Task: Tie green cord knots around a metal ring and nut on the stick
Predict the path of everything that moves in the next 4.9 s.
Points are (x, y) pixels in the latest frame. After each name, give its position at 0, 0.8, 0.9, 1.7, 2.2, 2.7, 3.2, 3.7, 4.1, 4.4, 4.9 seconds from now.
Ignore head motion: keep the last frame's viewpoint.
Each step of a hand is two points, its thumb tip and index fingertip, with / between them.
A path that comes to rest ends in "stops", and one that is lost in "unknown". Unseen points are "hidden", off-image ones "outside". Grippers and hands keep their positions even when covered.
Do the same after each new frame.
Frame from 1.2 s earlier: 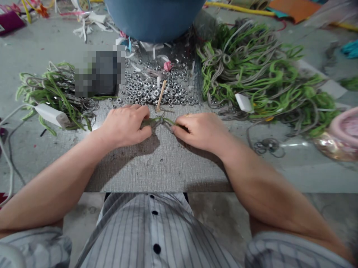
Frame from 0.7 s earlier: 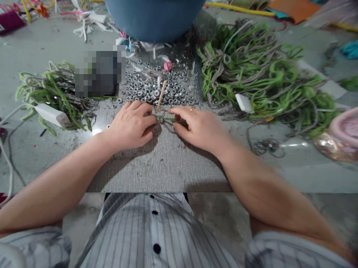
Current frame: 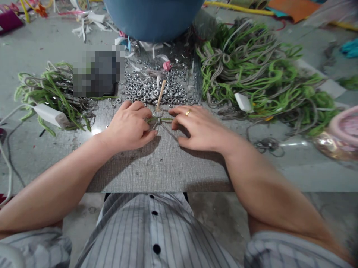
small metal nut: hidden hidden hidden (172, 97) (159, 124) (157, 128) stops
left hand: (156, 133)/(142, 136) (154, 130)/(147, 130) (154, 129)/(147, 130) (154, 129)/(146, 131) (151, 128)/(146, 129) (151, 129)/(144, 133) (152, 129)/(142, 136) (152, 126)/(144, 134) (140, 109)/(133, 118) (128, 127)/(125, 126) (149, 112)/(148, 119)
right hand: (178, 137)/(173, 132) (167, 118)/(164, 104) (168, 117)/(164, 103) (169, 114)/(165, 102) (166, 129)/(159, 130) (164, 135)/(155, 133) (169, 128)/(158, 126) (191, 110)/(187, 111) (184, 116)/(187, 119) (181, 113)/(179, 115) (174, 117)/(171, 121)

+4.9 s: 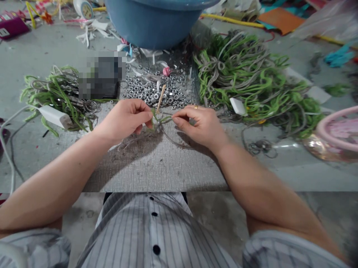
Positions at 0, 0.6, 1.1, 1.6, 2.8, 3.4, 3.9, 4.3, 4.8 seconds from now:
left hand: (150, 114)/(149, 120) (155, 112)/(151, 118) (153, 115)/(155, 106) (158, 126)/(163, 127) (159, 127)/(160, 128) (152, 130)/(151, 132) (148, 131)/(147, 131) (150, 132)/(149, 133) (153, 130)/(150, 133)
right hand: (173, 119)/(171, 123) (165, 129)/(164, 131) (166, 124)/(168, 129) (164, 126)/(167, 132) (164, 126)/(167, 132) (161, 131)/(163, 131) (162, 133)/(162, 132) (162, 133)/(161, 134) (161, 131)/(162, 135)

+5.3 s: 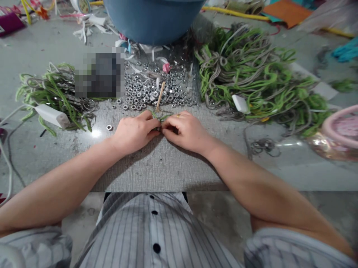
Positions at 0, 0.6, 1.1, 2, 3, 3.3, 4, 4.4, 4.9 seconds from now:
green cord: (160, 117) (168, 120) (169, 124) (167, 124) (168, 125) (169, 124) (170, 119) (165, 119) (162, 126)
left hand: (156, 131)/(154, 127) (155, 131)/(155, 126) (156, 132)/(152, 126) (156, 131)/(152, 126) (156, 133)/(154, 128) (156, 132)/(154, 127) (162, 132)/(161, 127) (168, 133)/(162, 127) (156, 128)/(161, 127)
right hand: (164, 130)/(165, 133) (190, 116)/(190, 119) (191, 130)/(193, 132) (177, 121)/(183, 126) (187, 120)/(180, 131) (188, 122)/(188, 122) (172, 116)/(174, 107) (164, 123)/(165, 114) (168, 129)/(153, 124)

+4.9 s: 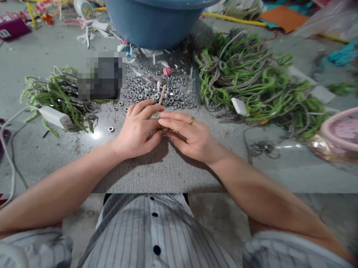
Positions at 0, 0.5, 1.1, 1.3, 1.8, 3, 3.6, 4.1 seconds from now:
green cord: (163, 127) (165, 120) (165, 121) (164, 122) (165, 127) (164, 124) (164, 125) (162, 123)
left hand: (157, 130)/(161, 129) (166, 128)/(158, 130) (160, 126)/(160, 128) (158, 128)/(158, 129) (148, 128)/(152, 128) (153, 134)/(157, 130) (154, 135)/(158, 129) (151, 134)/(154, 133)
right hand: (169, 130)/(154, 125) (165, 129)/(161, 132) (165, 129)/(162, 132) (164, 130)/(162, 134) (175, 121)/(174, 123) (166, 134)/(166, 139) (171, 130)/(170, 134) (166, 131)/(165, 135)

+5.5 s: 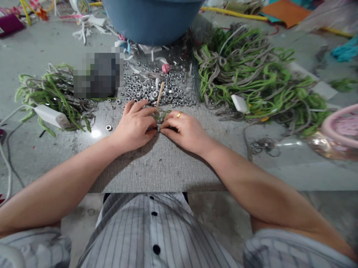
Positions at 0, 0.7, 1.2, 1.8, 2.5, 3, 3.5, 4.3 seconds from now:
left hand: (153, 129)/(153, 131) (152, 127)/(153, 131) (152, 128)/(154, 130) (153, 127)/(153, 130) (143, 119)/(144, 123) (132, 118)/(131, 120) (148, 127)/(157, 124) (156, 133)/(156, 126)
right hand: (160, 130)/(159, 132) (160, 130)/(159, 133) (163, 128)/(162, 132) (159, 131)/(158, 127) (161, 132)/(160, 130) (162, 132)/(160, 130) (171, 125)/(169, 127) (169, 128)/(167, 128)

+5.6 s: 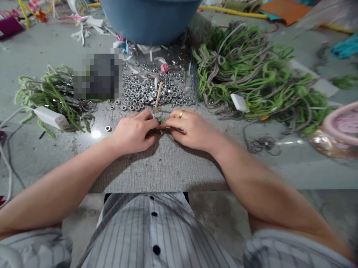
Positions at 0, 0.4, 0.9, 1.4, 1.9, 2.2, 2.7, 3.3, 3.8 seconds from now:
grey cord: hidden hidden hidden hidden hidden (164, 140) (162, 147) (158, 152) (159, 132)
right hand: (173, 130)/(160, 130) (172, 129)/(163, 131) (163, 133)/(162, 132) (162, 131)/(162, 133) (163, 131)/(163, 132) (170, 140)/(178, 140) (165, 141)/(162, 144) (160, 146)/(160, 150) (162, 127)/(160, 128)

